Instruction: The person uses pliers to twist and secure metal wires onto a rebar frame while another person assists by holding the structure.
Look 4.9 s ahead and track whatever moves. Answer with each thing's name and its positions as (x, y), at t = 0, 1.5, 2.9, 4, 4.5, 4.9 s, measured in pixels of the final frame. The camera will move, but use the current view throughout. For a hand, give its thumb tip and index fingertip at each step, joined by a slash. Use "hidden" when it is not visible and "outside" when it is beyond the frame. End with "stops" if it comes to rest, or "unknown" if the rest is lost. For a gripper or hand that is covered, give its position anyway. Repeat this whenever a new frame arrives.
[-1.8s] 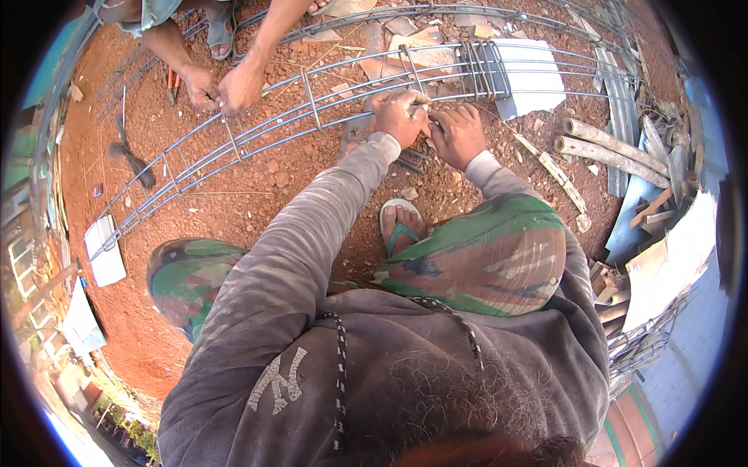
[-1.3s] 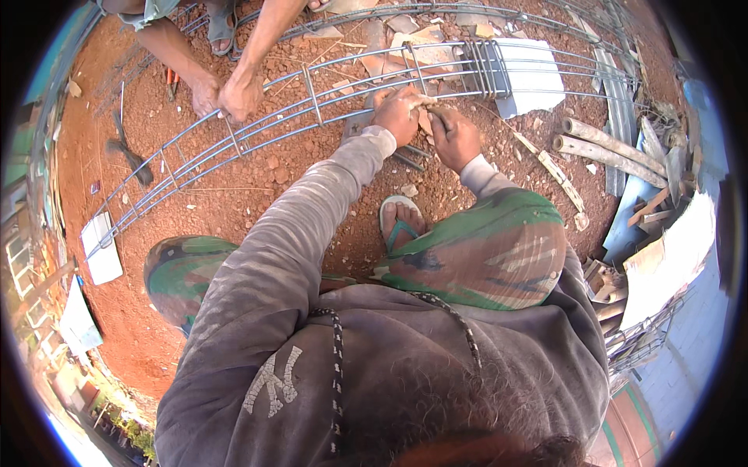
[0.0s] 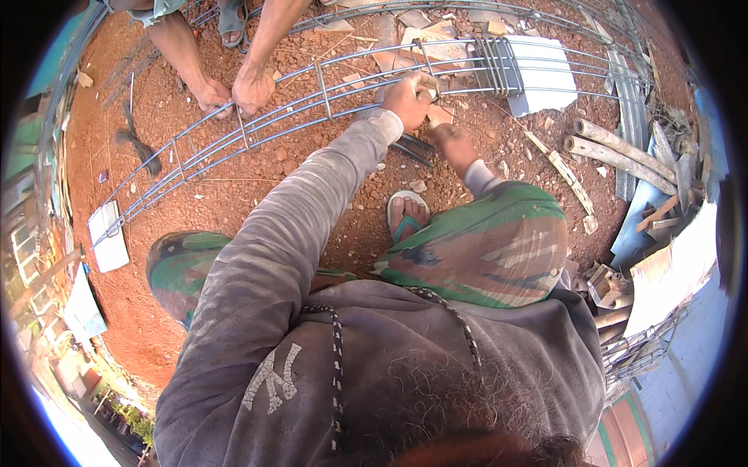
dark steel pliers: (414, 147) (513, 111) (459, 115) (463, 139) (471, 127) (465, 146)
left hand: (430, 89)/(434, 90) (450, 86)/(436, 91) (449, 90)/(437, 95) (448, 92)/(438, 96) (450, 94)/(440, 98) (449, 99)/(435, 95)
right hand: (426, 129)/(420, 132) (537, 136)/(528, 113) (486, 141)/(492, 133) (459, 162)/(476, 172) (485, 151)/(503, 140) (471, 134)/(468, 166)

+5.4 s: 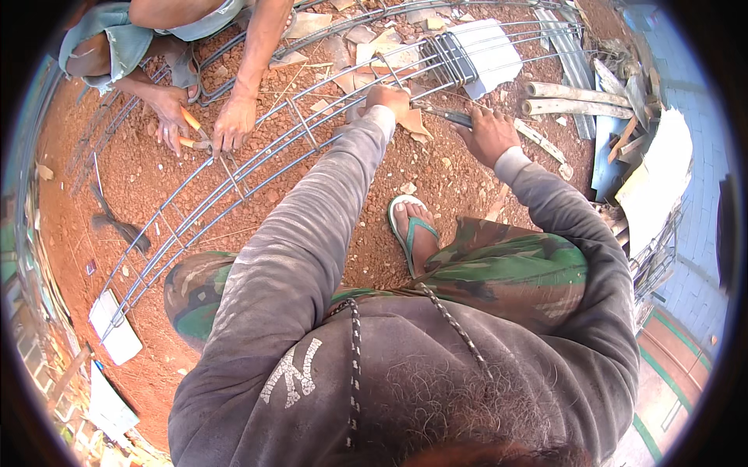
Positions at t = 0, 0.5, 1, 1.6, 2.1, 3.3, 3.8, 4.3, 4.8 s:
dark steel pliers: (450, 116) (457, 132) (446, 141) (442, 136) (448, 135) (447, 155) (450, 144) (448, 139) (462, 162)
left hand: (406, 91)/(396, 98) (420, 98)/(407, 102) (410, 97)/(398, 101) (406, 95)/(401, 103) (438, 108)/(437, 112) (432, 109)/(437, 118) (441, 107)/(442, 117) (443, 109)/(446, 118) (454, 109)/(457, 124)
right hand: (459, 125)/(476, 111) (459, 145)/(473, 138) (445, 156)/(455, 172) (453, 147)/(452, 167) (459, 157)/(459, 160) (458, 147)/(450, 169) (453, 147)/(451, 148) (440, 151)/(457, 169) (463, 151)/(459, 173)

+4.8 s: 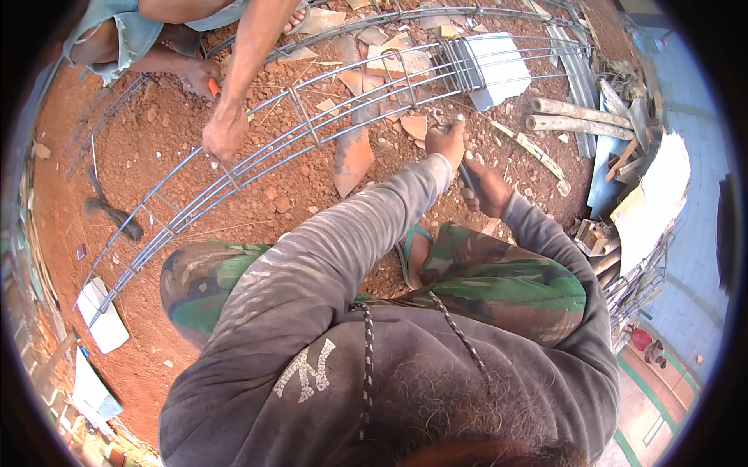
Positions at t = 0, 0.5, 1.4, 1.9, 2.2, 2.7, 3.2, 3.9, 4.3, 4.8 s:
dark steel pliers: (463, 169) (460, 172) (436, 170) stops
bunch of steel stirrups: (460, 65) (460, 65) (468, 62) (472, 60) (471, 60) (456, 67) (459, 62) (483, 56) (498, 53) (504, 51)
single steel stirrup: hidden hidden hidden hidden hidden (436, 70) (435, 66) (445, 58) (452, 56) (452, 54)
left hand: (459, 116)/(460, 131) (443, 150)/(437, 154) (489, 7)/(502, 12) (444, 23)/(445, 25) (437, 16)/(440, 18) (449, 81)/(440, 89) (450, 83)/(442, 88) (455, 69)/(455, 72) (461, 70)/(463, 75) (461, 69)/(462, 73)
right hand: (466, 159)/(460, 180) (473, 183)/(464, 189) (515, 54)/(509, 62) (497, 70)/(486, 66) (484, 68)/(471, 72) (464, 81)/(470, 81) (453, 79)/(462, 84) (474, 70)/(470, 74) (483, 69)/(478, 72) (486, 63)/(484, 69)

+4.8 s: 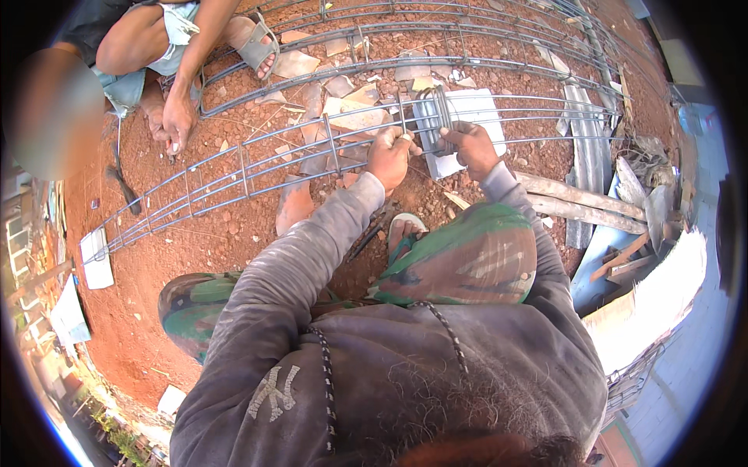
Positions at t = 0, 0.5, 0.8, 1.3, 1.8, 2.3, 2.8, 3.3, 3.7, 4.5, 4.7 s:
long rebar cage: (313, 149) (315, 147) (317, 146) (319, 146) (320, 146) (321, 143) (324, 145) (327, 144) (326, 147) (324, 142) (316, 146)
bunch of steel stirrups: (435, 121) (467, 117) (528, 111) stops
single steel stirrup: (403, 117) (414, 105) (424, 99) (441, 98) (458, 97) (451, 96) (431, 97) (444, 99) (438, 109) (426, 126) (426, 126)
left hand: (409, 134)/(413, 138) (414, 122)/(415, 126) (409, 118)/(410, 125) unknown
right hand: (444, 129)/(443, 135) (472, 129)/(471, 134) (522, 121)/(520, 124) (470, 168)/(463, 174) (458, 155)/(456, 163) (486, 166)/(481, 165) (507, 143)/(505, 141) (506, 141)/(504, 143) (504, 137)/(506, 140) (514, 135)/(522, 146) (509, 134)/(520, 147)

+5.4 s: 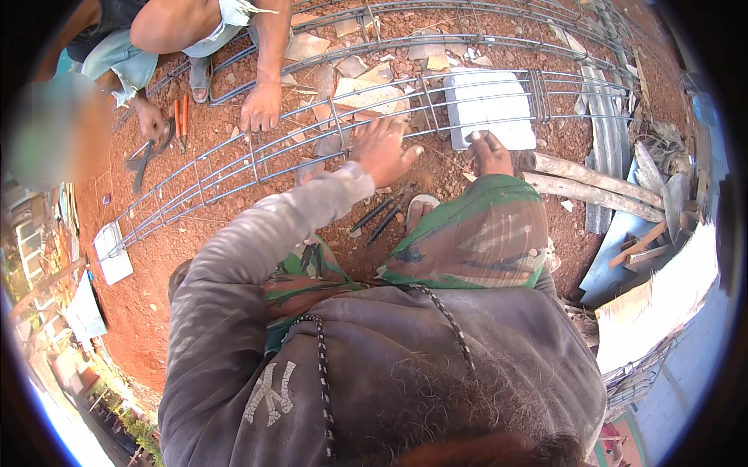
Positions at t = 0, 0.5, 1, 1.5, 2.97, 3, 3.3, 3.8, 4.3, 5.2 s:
single steel stirrup: (428, 105) (436, 99) (448, 99) (447, 100) (419, 100) (418, 99) (416, 97) (417, 95) (421, 95) (434, 89)
left hand: (414, 150)/(402, 128) (444, 125)/(437, 131) (440, 127)/(428, 128) (440, 127)/(428, 127) (447, 133)/(436, 131) stops
right hand: (473, 135)/(469, 142) (464, 167)/(460, 166) (441, 161)/(435, 161) (444, 150)/(437, 148) (449, 122)/(441, 115) (449, 121)/(441, 115) (455, 122)/(447, 115) (451, 132)/(446, 122) (458, 135)/(458, 127) (454, 138)/(458, 127)

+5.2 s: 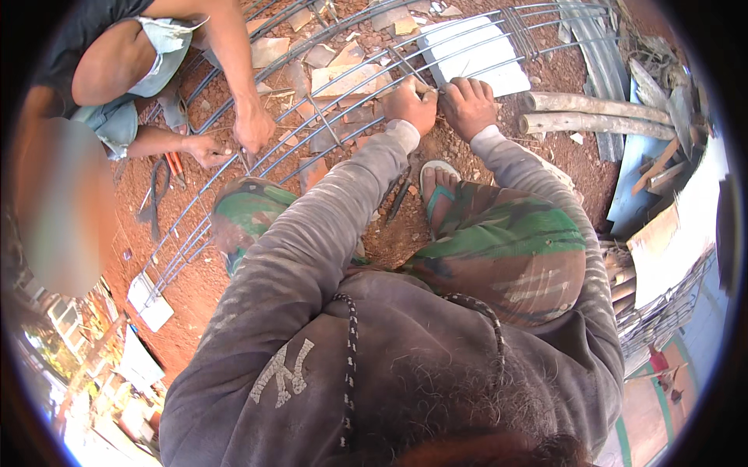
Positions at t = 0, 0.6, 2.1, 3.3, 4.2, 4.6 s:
dark steel pliers: (397, 196) (397, 196) (394, 189) (455, 108) (446, 112) (455, 113)
single steel stirrup: (407, 64) (411, 66) (415, 57) (423, 58) stops
left hand: (435, 93)/(425, 94) (436, 97)/(429, 95) (437, 81)/(427, 86) stops
right hand: (446, 100)/(446, 87) (456, 106)/(463, 100) (394, 178)/(425, 178) (497, 133)/(478, 101) (489, 140)/(477, 108) (491, 131)/(494, 117)

